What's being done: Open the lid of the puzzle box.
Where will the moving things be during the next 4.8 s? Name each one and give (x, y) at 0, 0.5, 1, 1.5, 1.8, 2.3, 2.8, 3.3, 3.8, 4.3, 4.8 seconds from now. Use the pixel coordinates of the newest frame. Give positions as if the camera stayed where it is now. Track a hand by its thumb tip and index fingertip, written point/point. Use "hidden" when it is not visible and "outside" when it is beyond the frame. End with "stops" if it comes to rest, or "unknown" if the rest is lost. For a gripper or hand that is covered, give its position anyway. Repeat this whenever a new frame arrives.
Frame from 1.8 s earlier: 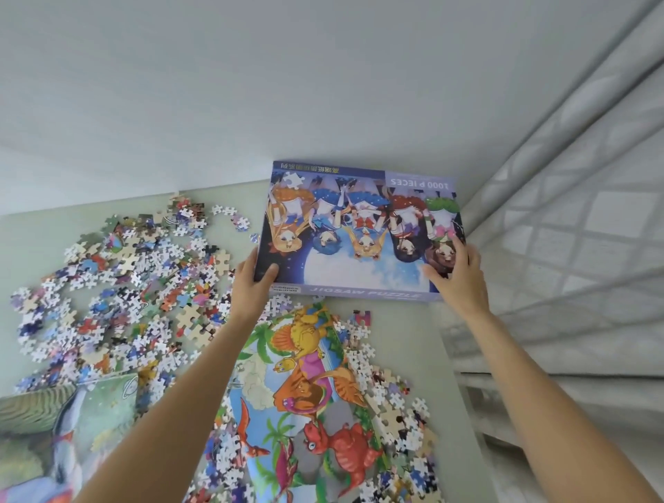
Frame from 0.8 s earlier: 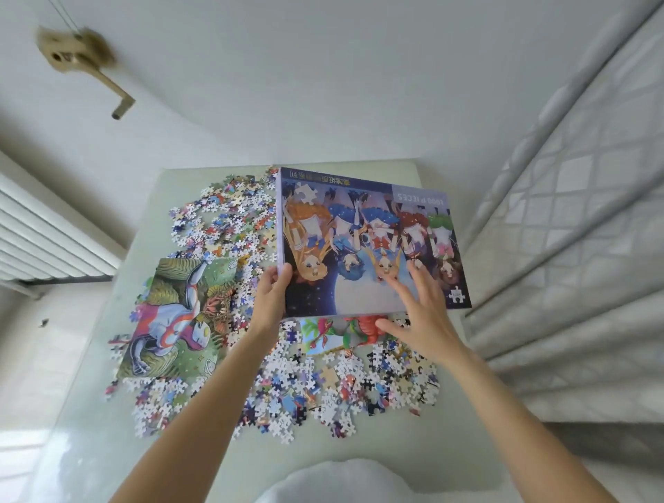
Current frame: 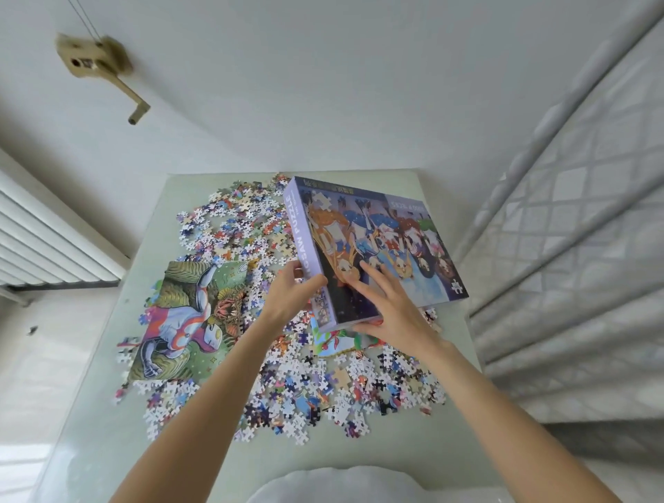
purple anime puzzle box: (376, 249) (361, 276) (355, 282) (358, 267) (366, 213) (428, 157) (433, 159) (434, 146) (408, 133) (409, 126) (405, 133)
left hand: (327, 277)/(311, 264) (295, 315)/(299, 294) (287, 315)/(294, 310) (284, 303)/(291, 294) (305, 233)/(305, 209) (387, 103)/(416, 80) (364, 127)/(352, 85) (339, 86)/(348, 53) (331, 67)/(333, 44) (367, 60)/(370, 52) (383, 66)/(377, 53)
right hand: (350, 325)/(347, 271) (345, 346)/(327, 304) (336, 351)/(324, 302) (310, 294)/(328, 276) (354, 219)/(365, 191) (493, 101)/(522, 73) (560, 60)/(559, 45) (502, 84)/(550, 44) (467, 86)/(504, 64) (479, 68)/(494, 51) (467, 75)/(461, 60)

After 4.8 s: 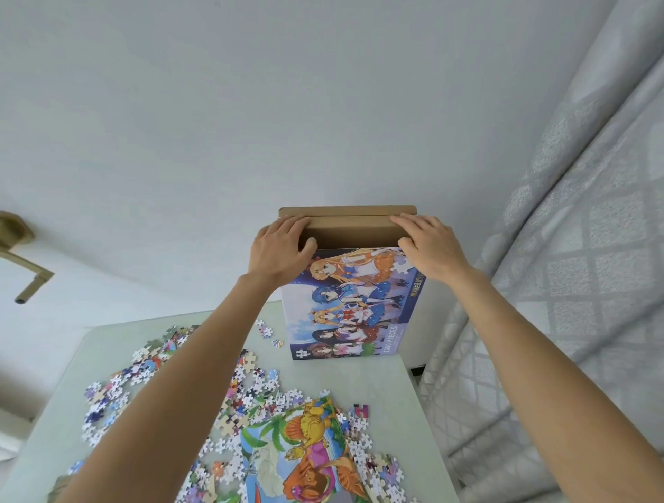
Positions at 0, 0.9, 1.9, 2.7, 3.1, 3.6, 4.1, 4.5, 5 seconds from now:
purple anime puzzle box: (349, 294) (365, 308) (355, 282) (354, 289) (341, 298) (339, 296) (341, 268) (341, 253) (340, 249)
left hand: (312, 235)/(306, 214) (332, 269)/(336, 225) (326, 258)/(325, 226) (307, 250)/(296, 220) (289, 266)/(276, 236) (285, 258)/(267, 235) (290, 232)/(278, 205) (296, 232)/(286, 201) (294, 223)/(280, 192)
right hand: (403, 232)/(394, 214) (417, 272)/(425, 262) (401, 246)/(403, 221) (401, 270)/(419, 229) (392, 282)/(406, 244) (385, 272)/(403, 229) (387, 238)/(400, 204) (375, 228)/(388, 194) (375, 223)/(385, 192)

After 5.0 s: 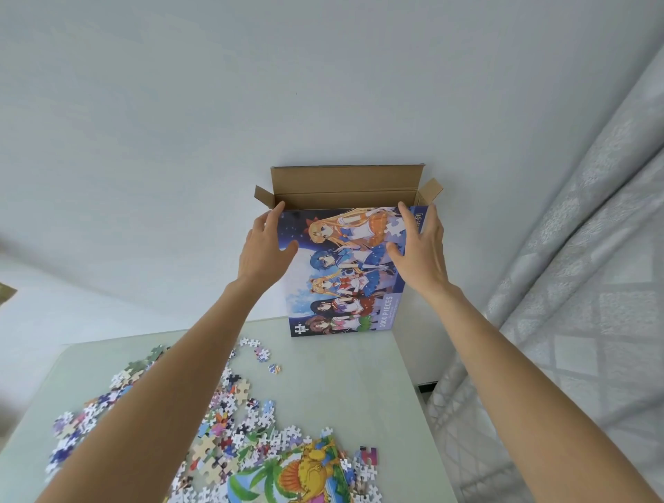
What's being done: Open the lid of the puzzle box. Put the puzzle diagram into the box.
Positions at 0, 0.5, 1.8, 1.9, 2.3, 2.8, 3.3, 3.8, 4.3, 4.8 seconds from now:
cartoon dinosaur picture sheet: (290, 478) (290, 478) outside outside outside outside outside (308, 340) (365, 157) (362, 161)
green Ultraman picture sheet: hidden hidden outside outside outside outside (166, 419) (254, 258) (369, 92) (358, 95)
left hand: (295, 238)/(279, 201) (290, 228)/(278, 211) outside outside outside outside outside (206, 358)/(211, 367) (289, 148)/(284, 169) (299, 167)/(298, 187)
right hand: (390, 239)/(403, 203) (379, 240)/(379, 217) outside outside outside outside outside (353, 363)/(371, 379) (435, 139)/(430, 143) (415, 162)/(415, 174)

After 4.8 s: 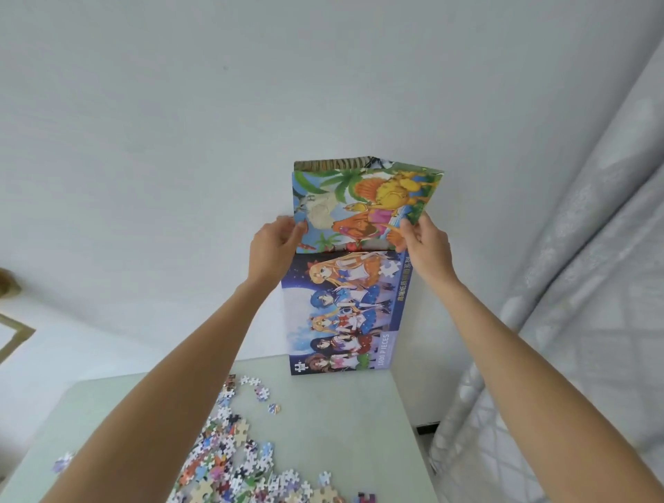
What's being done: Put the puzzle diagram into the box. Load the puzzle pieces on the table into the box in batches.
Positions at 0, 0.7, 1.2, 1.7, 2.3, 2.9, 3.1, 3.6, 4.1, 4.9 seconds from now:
left hand: (301, 222)/(300, 239) (301, 239)/(302, 240) (290, 278)/(294, 273) outside outside outside outside outside outside outside
right hand: (404, 218)/(405, 227) (390, 235)/(388, 240) (373, 294)/(367, 290) outside outside outside outside outside outside outside

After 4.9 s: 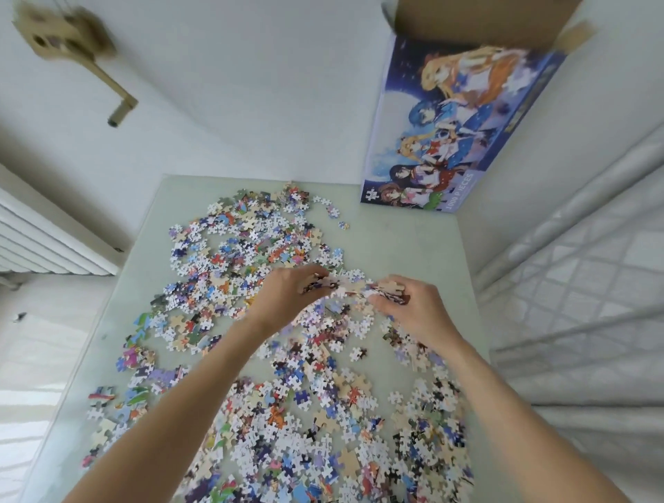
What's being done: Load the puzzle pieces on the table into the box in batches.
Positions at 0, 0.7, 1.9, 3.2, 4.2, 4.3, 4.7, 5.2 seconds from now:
handful of puzzle pieces: (355, 287) (480, 11) hidden hidden hidden hidden hidden hidden
handful of puzzle pieces: hidden hidden hidden (278, 207) (288, 272) (290, 288) (295, 304) (298, 310)
left hand: (330, 289)/(327, 273) (449, 12)/outside (447, 5)/(445, 11) (252, 210)/(240, 197) (284, 275)/(281, 252) (289, 294)/(283, 265) (293, 322)/(285, 287) (291, 337)/(280, 299)
right hand: (367, 297)/(370, 288) (498, 20)/outside (489, 29)/(480, 26) (319, 205)/(322, 191) (289, 282)/(288, 260) (293, 302)/(291, 273) (303, 326)/(301, 284) (309, 314)/(313, 290)

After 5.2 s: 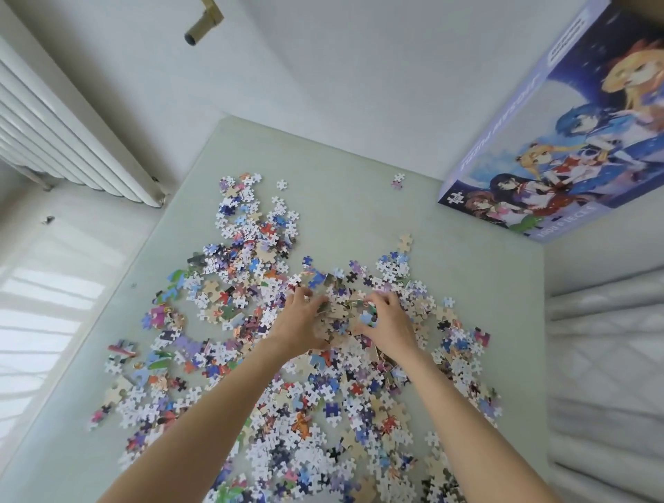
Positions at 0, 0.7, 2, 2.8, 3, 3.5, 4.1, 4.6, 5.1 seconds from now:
handful of puzzle pieces: (343, 313) (336, 311) (543, 169) outside outside outside hidden hidden hidden
left hand: (332, 343)/(327, 295) (328, 324)/(331, 297) (499, 180)/(515, 152) outside outside outside (632, 63)/(619, 71) (344, 373)/(345, 331) (322, 431)/(327, 391)
right hand: (356, 321)/(365, 294) (335, 326)/(347, 299) (569, 190)/(585, 167) outside outside outside (648, 133)/(633, 122) (459, 430)/(488, 406) (377, 440)/(384, 405)

